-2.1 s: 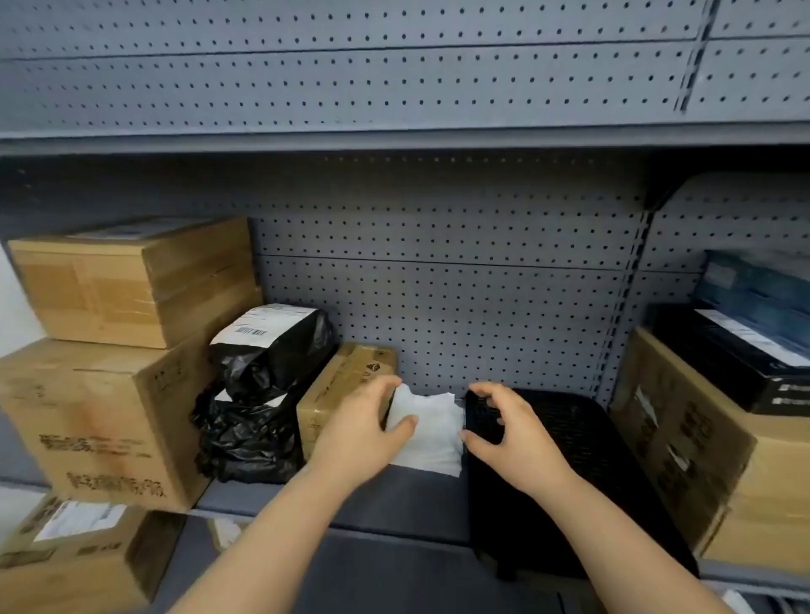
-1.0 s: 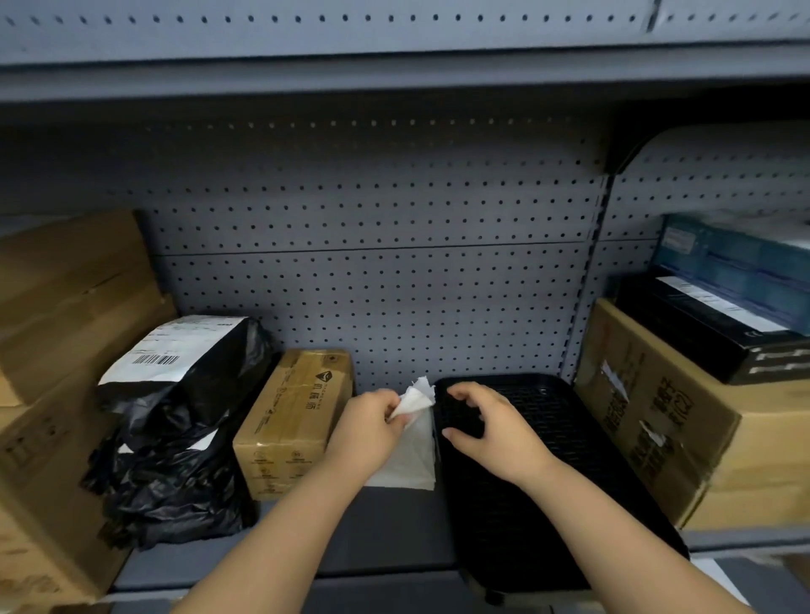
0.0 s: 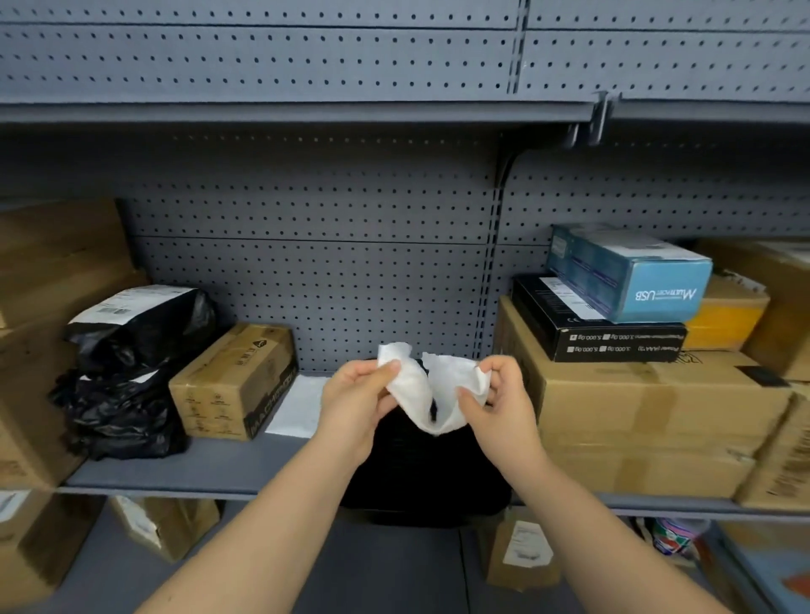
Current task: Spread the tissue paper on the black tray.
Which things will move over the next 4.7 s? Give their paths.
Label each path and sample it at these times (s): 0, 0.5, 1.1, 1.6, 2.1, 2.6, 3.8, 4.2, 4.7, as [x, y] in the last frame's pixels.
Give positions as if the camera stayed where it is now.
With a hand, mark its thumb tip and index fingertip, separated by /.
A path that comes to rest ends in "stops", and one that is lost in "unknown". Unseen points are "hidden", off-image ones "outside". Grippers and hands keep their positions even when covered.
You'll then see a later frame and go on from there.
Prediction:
white tissue paper: [434, 392] [410, 468] [414, 464] [419, 467] [415, 460] [413, 474] [414, 446] [413, 437] [412, 438]
left hand: [396, 366]/[389, 368] [339, 478]/[336, 447] [367, 415]/[370, 394] [373, 423]/[377, 410] [370, 402]/[369, 402] [362, 371]/[383, 420] [397, 410]/[392, 381] [387, 468]/[390, 407] [383, 456]/[381, 404]
right hand: [461, 391]/[476, 374] [463, 477]/[480, 462] [485, 430]/[457, 413] [490, 438]/[476, 421] [477, 422]/[466, 422] [461, 416]/[461, 449] [413, 440]/[431, 385] [435, 489]/[427, 412] [424, 474]/[421, 398]

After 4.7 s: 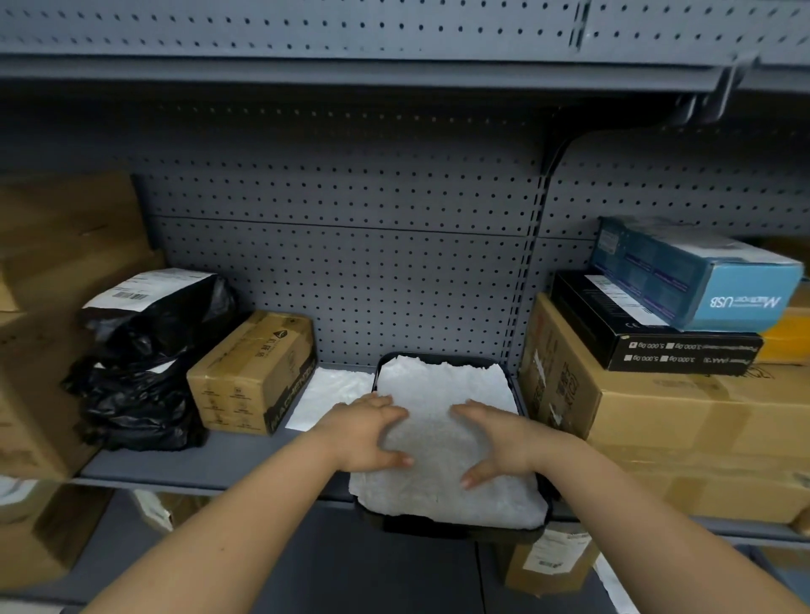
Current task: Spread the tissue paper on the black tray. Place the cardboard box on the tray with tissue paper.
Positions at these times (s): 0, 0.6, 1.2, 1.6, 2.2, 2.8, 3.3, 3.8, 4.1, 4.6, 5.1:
small narrow cardboard box with black logo: [251, 371] [251, 371] [247, 353] [262, 368] [262, 330] [385, 362] [409, 386] [448, 382] [466, 376] [446, 396] [443, 416]
left hand: [414, 462]/[409, 405] [256, 393]/[256, 340] [248, 370]/[249, 351] [251, 352]/[244, 334] [256, 348]/[245, 320] [385, 401]/[344, 343] [413, 448]/[356, 365] [440, 464]/[371, 371] [466, 426]/[416, 324] [448, 378]/[432, 367] [444, 394]/[428, 386]
right hand: [459, 485]/[452, 401] [314, 401]/[322, 345] [257, 372]/[267, 353] [269, 358]/[289, 338] [260, 358]/[283, 328] [394, 419]/[423, 352] [423, 466]/[466, 375] [430, 506]/[487, 403] [465, 453]/[512, 379] [461, 385]/[478, 363] [455, 400]/[470, 381]

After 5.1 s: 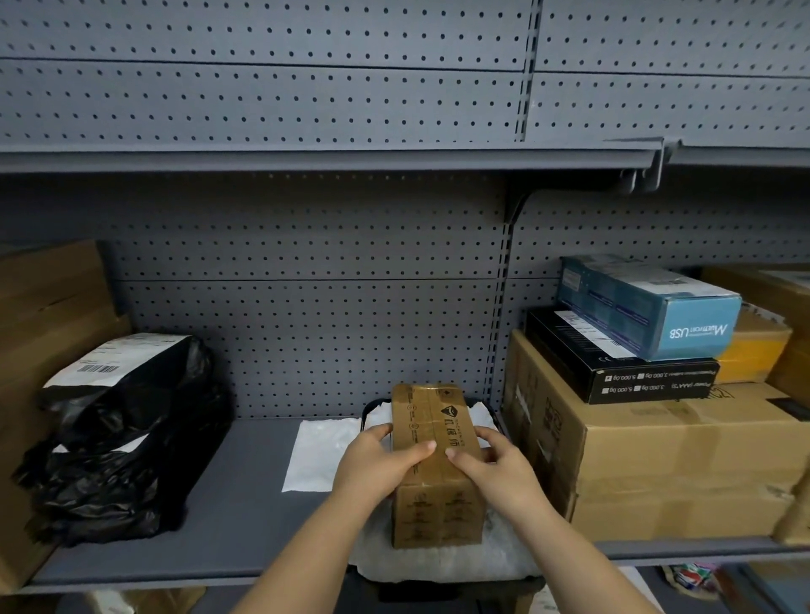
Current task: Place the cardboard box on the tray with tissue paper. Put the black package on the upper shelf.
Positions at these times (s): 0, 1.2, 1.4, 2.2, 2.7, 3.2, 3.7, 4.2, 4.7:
black plastic package with white label: [124, 382] [124, 382] [124, 382] [118, 373] [113, 362] outside outside outside outside
left hand: [435, 443]/[418, 436] [136, 430]/[134, 404] [30, 425]/[28, 389] [99, 383]/[78, 353] [81, 381]/[68, 340] outside unknown
right hand: [447, 448]/[459, 426] [253, 425]/[280, 377] [145, 426]/[174, 377] [73, 429]/[108, 357] [60, 405]/[101, 342] outside unknown

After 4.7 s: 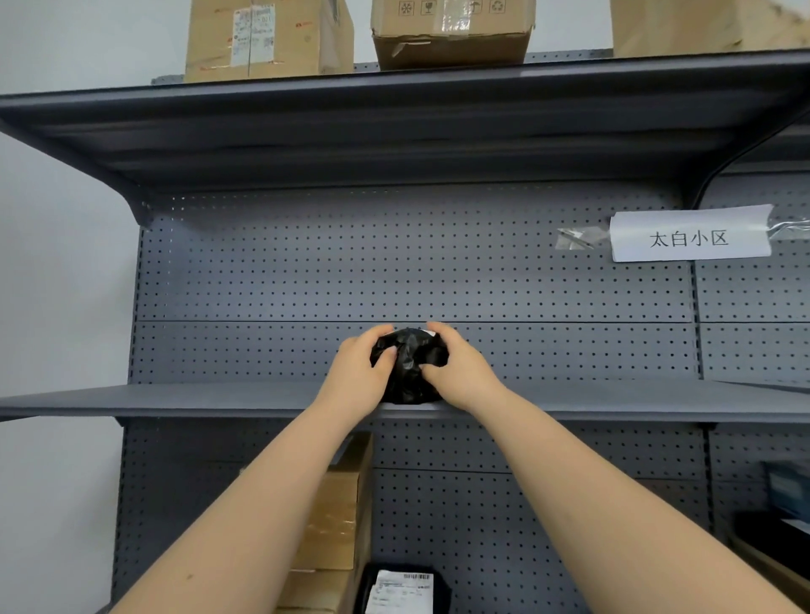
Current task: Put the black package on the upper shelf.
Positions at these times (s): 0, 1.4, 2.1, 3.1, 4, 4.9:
black plastic package with white label: [402, 592] outside outside outside [521, 341] [514, 366]
left hand: [393, 345]/[391, 323] outside outside/[401, 608] outside/[504, 599] [541, 309]/[524, 292] [532, 369]/[499, 325]
right hand: [423, 362]/[428, 319] outside outside outside/[580, 589] [570, 341]/[575, 284] [546, 381]/[559, 312]

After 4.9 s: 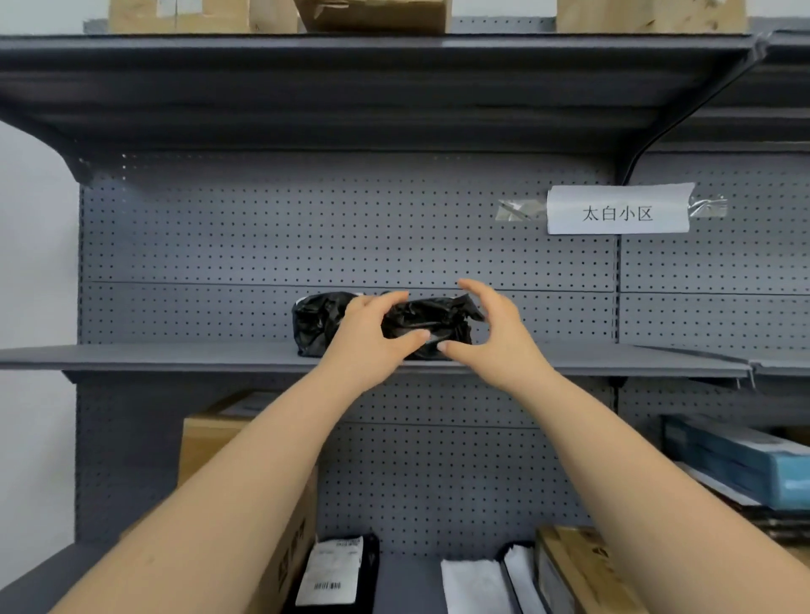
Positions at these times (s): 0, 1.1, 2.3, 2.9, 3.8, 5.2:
flat black plastic package with white label: [335, 572] [337, 584] [383, 554] [394, 520] [420, 232] [425, 283]
left hand: [428, 327]/[408, 288] outside/[323, 585] [376, 570]/[368, 537] [390, 487]/[386, 489] [425, 215]/[412, 200] [399, 265]/[390, 227]
right hand: [439, 337]/[458, 277] outside/[365, 575] [381, 613]/[393, 554] [386, 556]/[394, 484] [417, 228]/[439, 206] [427, 305]/[451, 249]

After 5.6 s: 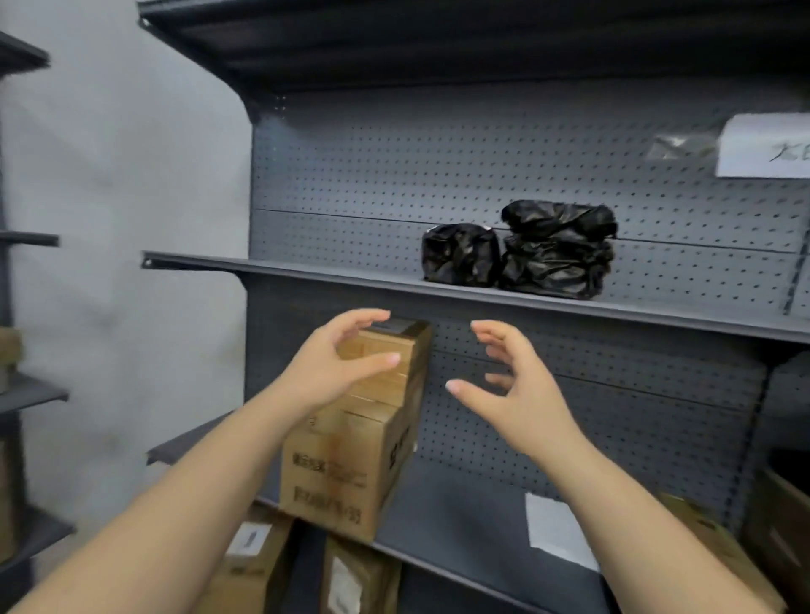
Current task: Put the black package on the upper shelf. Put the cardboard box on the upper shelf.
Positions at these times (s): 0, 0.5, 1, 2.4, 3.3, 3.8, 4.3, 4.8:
tan cardboard box with red-printed tape: [386, 358] [357, 349] [360, 351] [296, 204] [345, 232] stops
left hand: [402, 357]/[393, 315] [350, 348]/[338, 300] [347, 352]/[346, 316] [254, 175]/[246, 117] [301, 217]/[291, 169] [269, 314]/[278, 264] [299, 417]/[305, 364] [310, 436]/[309, 379]
right hand: [449, 382]/[469, 323] [374, 367]/[414, 327] [369, 361]/[397, 331] [284, 181]/[340, 130] [320, 233]/[359, 174] [293, 330]/[344, 266] [329, 431]/[377, 381] [337, 455]/[390, 400]

